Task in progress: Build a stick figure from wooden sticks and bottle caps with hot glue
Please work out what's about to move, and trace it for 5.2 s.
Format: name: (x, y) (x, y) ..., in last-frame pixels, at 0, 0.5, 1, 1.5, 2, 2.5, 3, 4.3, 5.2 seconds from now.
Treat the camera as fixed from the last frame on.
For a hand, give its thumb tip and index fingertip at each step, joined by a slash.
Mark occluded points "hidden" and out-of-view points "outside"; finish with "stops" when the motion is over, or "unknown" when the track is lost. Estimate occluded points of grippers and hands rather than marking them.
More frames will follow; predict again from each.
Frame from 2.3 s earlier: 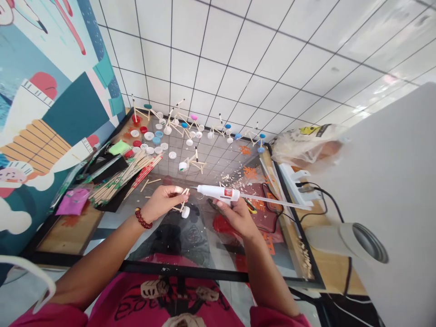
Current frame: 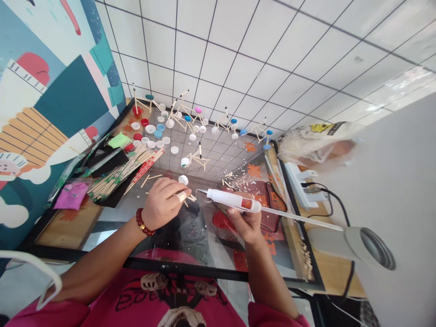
white hot glue gun: (235, 202) (232, 204) (231, 206) (231, 205) (230, 201) (231, 201) (227, 202) (227, 200) (226, 147)
triangular stick frame with two white caps: (187, 192) (182, 188) (182, 188) (181, 189) (188, 198) (189, 200) (188, 201) (186, 199) (188, 205)
left hand: (186, 195)/(193, 195) (180, 193)/(189, 191) (180, 190)/(188, 190) (180, 191)/(188, 191) (190, 197)/(191, 196) (192, 199)/(192, 199) (193, 199)/(192, 199) stops
right hand: (229, 209)/(227, 202) (226, 213)/(224, 205) (226, 213)/(225, 209) (227, 212)/(226, 205) (225, 209)/(224, 199) (225, 209)/(224, 203) (223, 209)/(223, 202) (223, 207)/(224, 198) (222, 152)/(224, 150)

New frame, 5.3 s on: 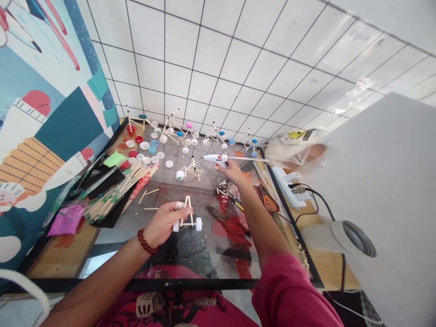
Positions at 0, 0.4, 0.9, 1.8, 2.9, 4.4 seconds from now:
triangular stick frame with two white caps: (187, 215) (186, 209) (193, 212) (209, 188) (201, 190) (199, 188)
branched stick frame with white cap wheel: (189, 171) (189, 171) (189, 171) (190, 172) (181, 177) (181, 177)
left hand: (194, 210)/(192, 212) (191, 207)/(190, 206) (195, 213)/(194, 205) (186, 176)/(188, 166) (206, 187)/(202, 193) (201, 184)/(199, 190)
right hand: (216, 167)/(220, 162) (196, 206)/(197, 200) (196, 205)/(193, 207) (212, 184)/(207, 184) (205, 187)/(200, 186) (203, 184)/(200, 185)

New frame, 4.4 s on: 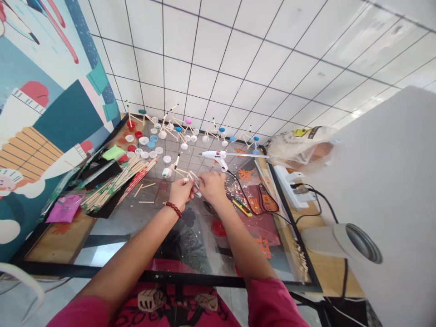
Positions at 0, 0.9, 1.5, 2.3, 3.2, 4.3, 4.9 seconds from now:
triangular stick frame with two white caps: (196, 183) (195, 183) (193, 179) stops
left hand: (197, 179)/(194, 184) (185, 182)/(184, 181) (175, 167)/(176, 163) (168, 165)/(171, 163) (172, 174)/(171, 167) (173, 174)/(172, 171) (174, 178)/(173, 164)
right hand: (200, 179)/(197, 181) (199, 178)/(196, 179) (193, 183)/(194, 181) (191, 182)/(184, 171) (187, 181)/(186, 172) (189, 179)/(184, 176) (188, 181)/(189, 170)

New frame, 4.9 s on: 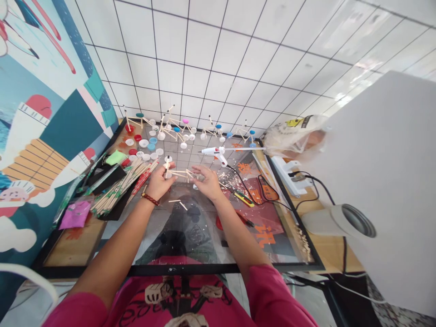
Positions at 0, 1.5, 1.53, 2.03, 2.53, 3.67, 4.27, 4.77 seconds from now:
right hand: (190, 179)/(190, 168) (195, 193)/(196, 166) (195, 193)/(196, 166) (194, 192)/(196, 165) (193, 178)/(193, 177) (193, 182)/(193, 172) (199, 191)/(200, 164) (218, 165)/(222, 158)

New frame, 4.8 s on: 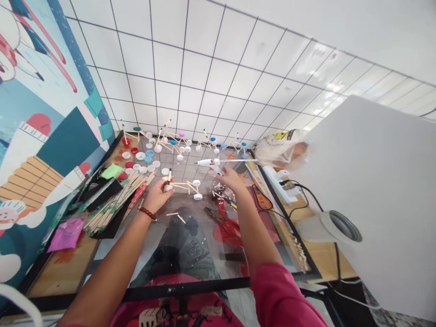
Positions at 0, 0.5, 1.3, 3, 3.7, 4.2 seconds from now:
right hand: (214, 176)/(217, 169) (215, 170)/(214, 165) (204, 169)/(204, 164) (186, 156)/(184, 155) (221, 182)/(217, 182) (181, 163)/(178, 165)

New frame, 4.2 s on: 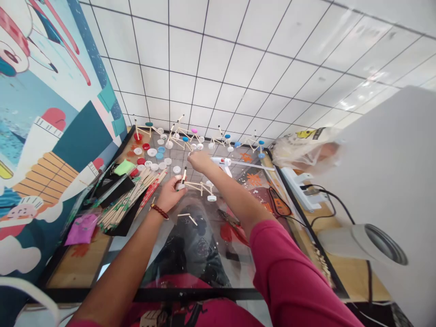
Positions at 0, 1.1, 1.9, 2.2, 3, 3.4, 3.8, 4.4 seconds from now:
right hand: (193, 161)/(190, 163) (205, 189)/(207, 188) (201, 190)/(200, 191) (201, 190)/(200, 190) (200, 197)/(205, 177) (201, 206)/(205, 174) stops

